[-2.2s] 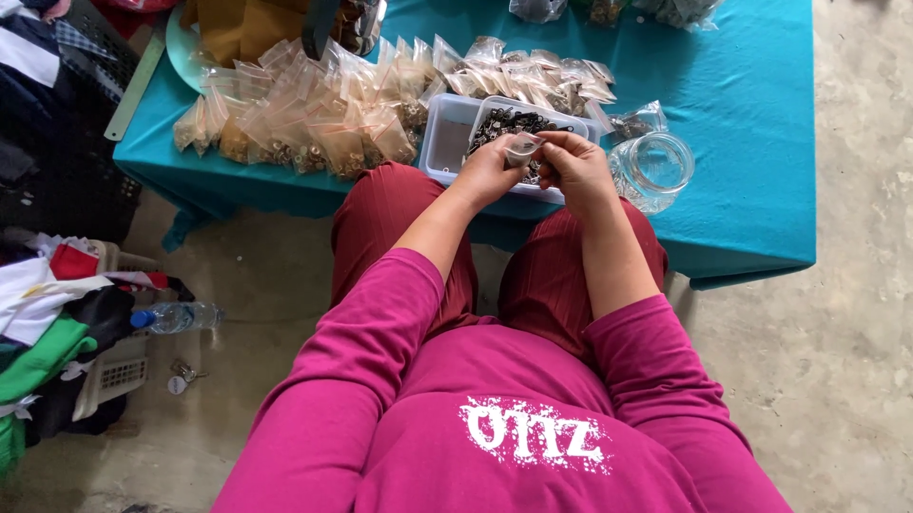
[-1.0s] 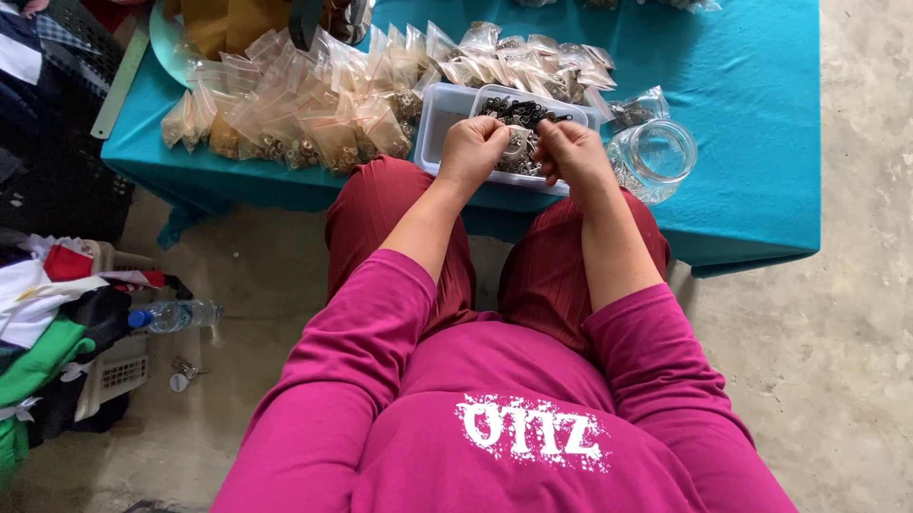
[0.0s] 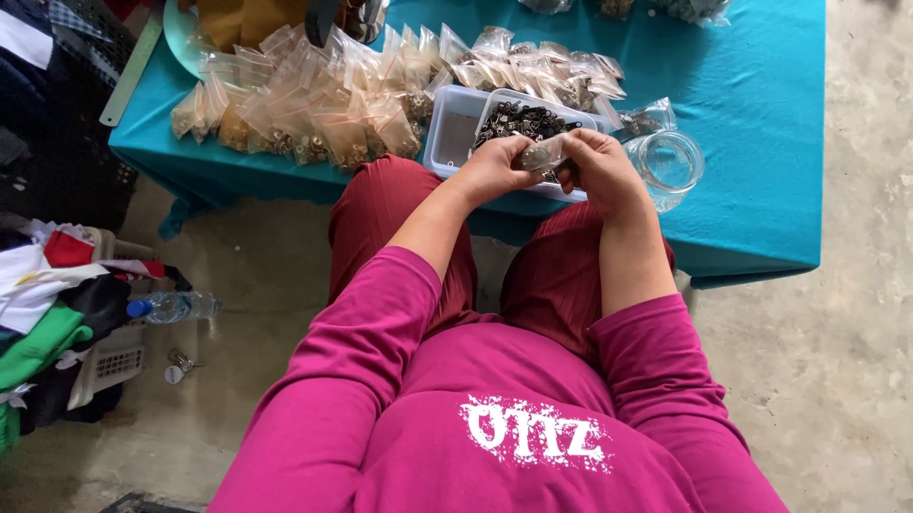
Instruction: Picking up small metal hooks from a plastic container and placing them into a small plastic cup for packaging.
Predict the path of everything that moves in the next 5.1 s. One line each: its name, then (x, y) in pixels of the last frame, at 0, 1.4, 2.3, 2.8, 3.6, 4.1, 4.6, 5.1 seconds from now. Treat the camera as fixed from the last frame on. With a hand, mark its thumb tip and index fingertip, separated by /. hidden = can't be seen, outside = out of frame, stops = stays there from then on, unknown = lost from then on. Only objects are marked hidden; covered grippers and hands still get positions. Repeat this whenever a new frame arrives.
small zip bag of silvery metal hooks: (542, 154) (537, 146) (540, 147) (535, 140) (535, 161) (546, 157) (634, 68) (605, 108)
left hand: (545, 179)/(543, 156) (541, 171)/(541, 142) (541, 175)/(540, 153) (541, 167)/(534, 147) (549, 183)/(553, 142) (545, 177)/(564, 147) (533, 146)/(535, 115) (553, 153)/(559, 123)
right hand: (564, 141)/(558, 149) (572, 144)/(551, 138) (577, 125)/(589, 89) (569, 139)/(561, 112) (551, 160)/(545, 154) (567, 152)/(571, 146) (643, 63)/(649, 70) (617, 113)/(614, 110)

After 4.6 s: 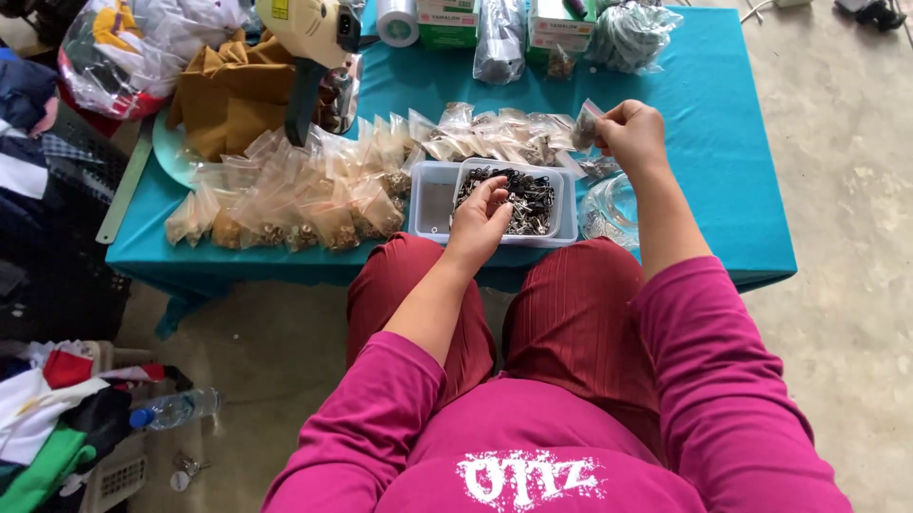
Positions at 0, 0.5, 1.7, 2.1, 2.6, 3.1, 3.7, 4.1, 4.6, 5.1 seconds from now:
small zip bag of silvery metal hooks: (586, 127) (568, 160) stops
small zip bag of dark metal parts: (599, 167) hidden (633, 140) (546, 210) (545, 229) (540, 253) (522, 238) (519, 220) (481, 181) (476, 181)
left hand: (509, 207)/(505, 179) (528, 210)/(528, 182) (532, 212)/(529, 183) (558, 241)/(537, 178) (549, 243)/(551, 218) (545, 273)/(549, 251) (542, 252)/(539, 229) (542, 232)/(533, 223) (505, 187)/(497, 174) (498, 183)/(489, 170)
right hand: (593, 120)/(600, 125) (580, 161)/(577, 159) (646, 139)/(643, 135) (562, 197)/(560, 192) (563, 209)/(552, 213) (547, 235)/(550, 237) (528, 218)/(532, 224) (537, 195)/(533, 191) (517, 221)/(510, 205) (517, 208)/(511, 204)

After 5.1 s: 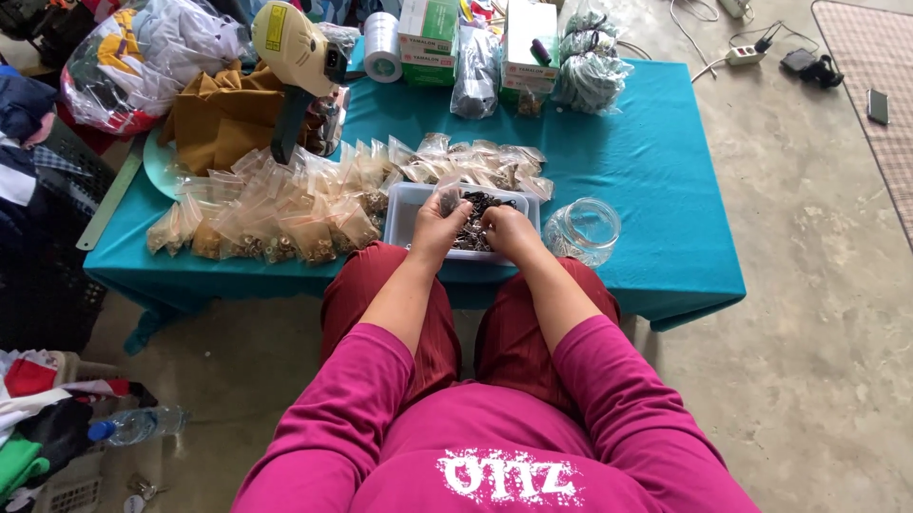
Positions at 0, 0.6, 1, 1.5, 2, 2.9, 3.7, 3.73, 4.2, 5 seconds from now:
small zip bag of dark metal parts: (448, 200) (446, 199) (446, 201) (448, 201) (444, 201) (433, 196) (427, 192) stops
handful of small metal hooks: hidden (495, 215) (500, 215) (515, 209) (528, 207) hidden (488, 214) (487, 214) (487, 209) (488, 199)
left hand: (470, 204)/(462, 191) (468, 203)/(459, 190) (468, 205)/(458, 192) (466, 205)/(456, 192) (466, 207)/(456, 193) (456, 197)/(444, 183) (448, 194)/(437, 180) stops
right hand: (489, 229)/(484, 225) (494, 215)/(491, 202) (504, 208)/(502, 196) (534, 184)/(513, 189) (535, 183)/(529, 185) (464, 208)/(462, 209) (479, 207)/(477, 202) (479, 208)/(477, 205) (463, 210)/(457, 208) (488, 185)/(482, 182)

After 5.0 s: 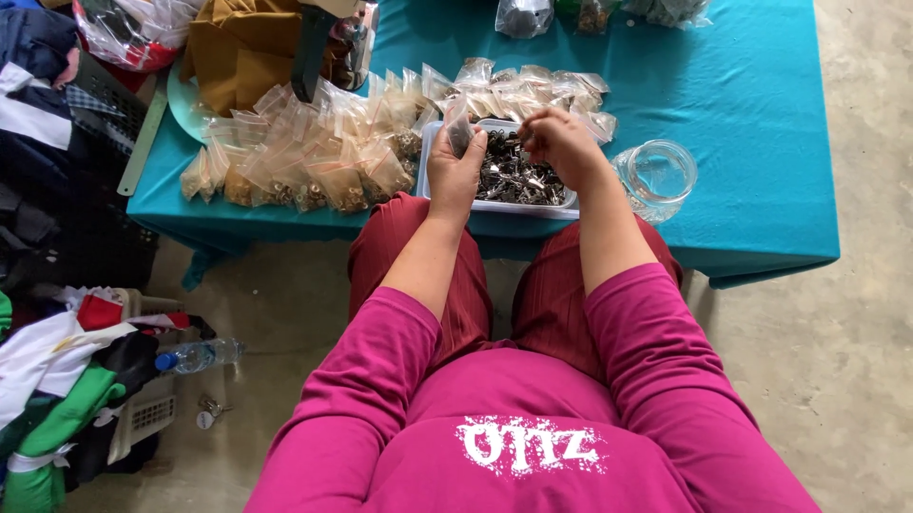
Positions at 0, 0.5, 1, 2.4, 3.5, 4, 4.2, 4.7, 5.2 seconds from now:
right hand: (531, 123)/(525, 120) (500, 144)/(495, 138) (508, 157)/(516, 153) (546, 107)/(538, 100) (530, 112)/(525, 107) (491, 153)/(488, 150) (487, 150)/(487, 142) (517, 117)/(515, 122) (491, 141)/(486, 134)

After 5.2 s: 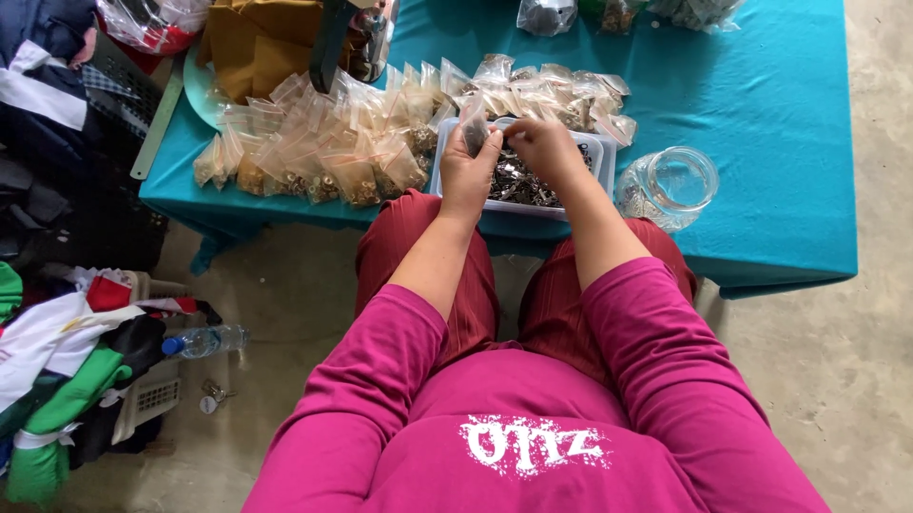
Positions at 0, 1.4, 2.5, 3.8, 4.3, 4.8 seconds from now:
small zip bag of dark metal parts: (475, 130) (526, 167) (533, 167) stops
handful of small metal hooks: hidden (558, 190) (565, 179) (576, 156) (566, 161) (554, 149)
left hand: (500, 134)/(485, 115) (537, 179)/(532, 163) (545, 183)/(539, 154) stops
right hand: (510, 140)/(505, 132) (544, 153)/(545, 169) (556, 152)/(555, 143) (579, 149)/(575, 122) (565, 144)/(563, 125) (546, 151)/(545, 134)

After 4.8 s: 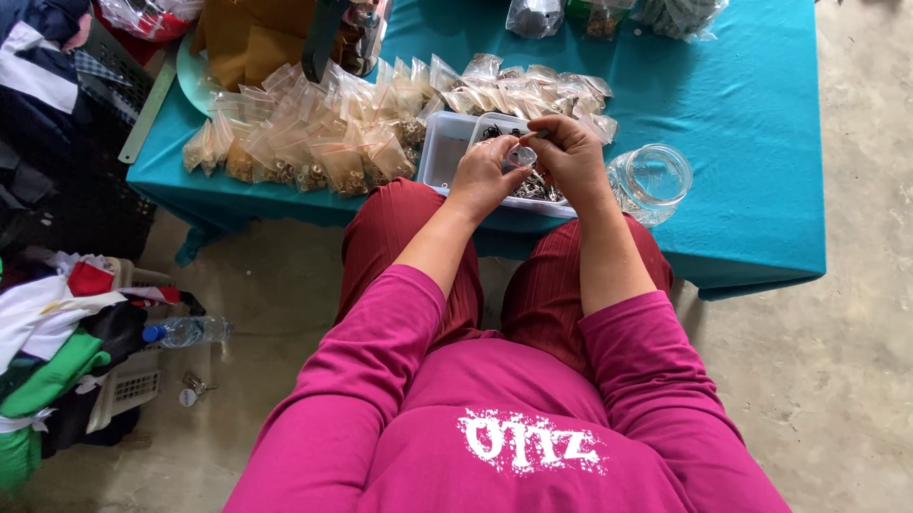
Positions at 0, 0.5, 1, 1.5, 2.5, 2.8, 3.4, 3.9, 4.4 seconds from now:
handful of small metal hooks: (538, 138) (543, 144) (566, 150) (573, 144) (576, 144) (573, 148) (564, 149) (564, 148) hidden
right hand: (530, 140)/(530, 123) (526, 144)/(527, 126) (573, 149)/(576, 117) (581, 123)/(573, 114) (577, 142)/(581, 121) (575, 129)/(573, 122) (573, 122)/(564, 120) (572, 121)/(566, 116) (517, 154)/(516, 143)

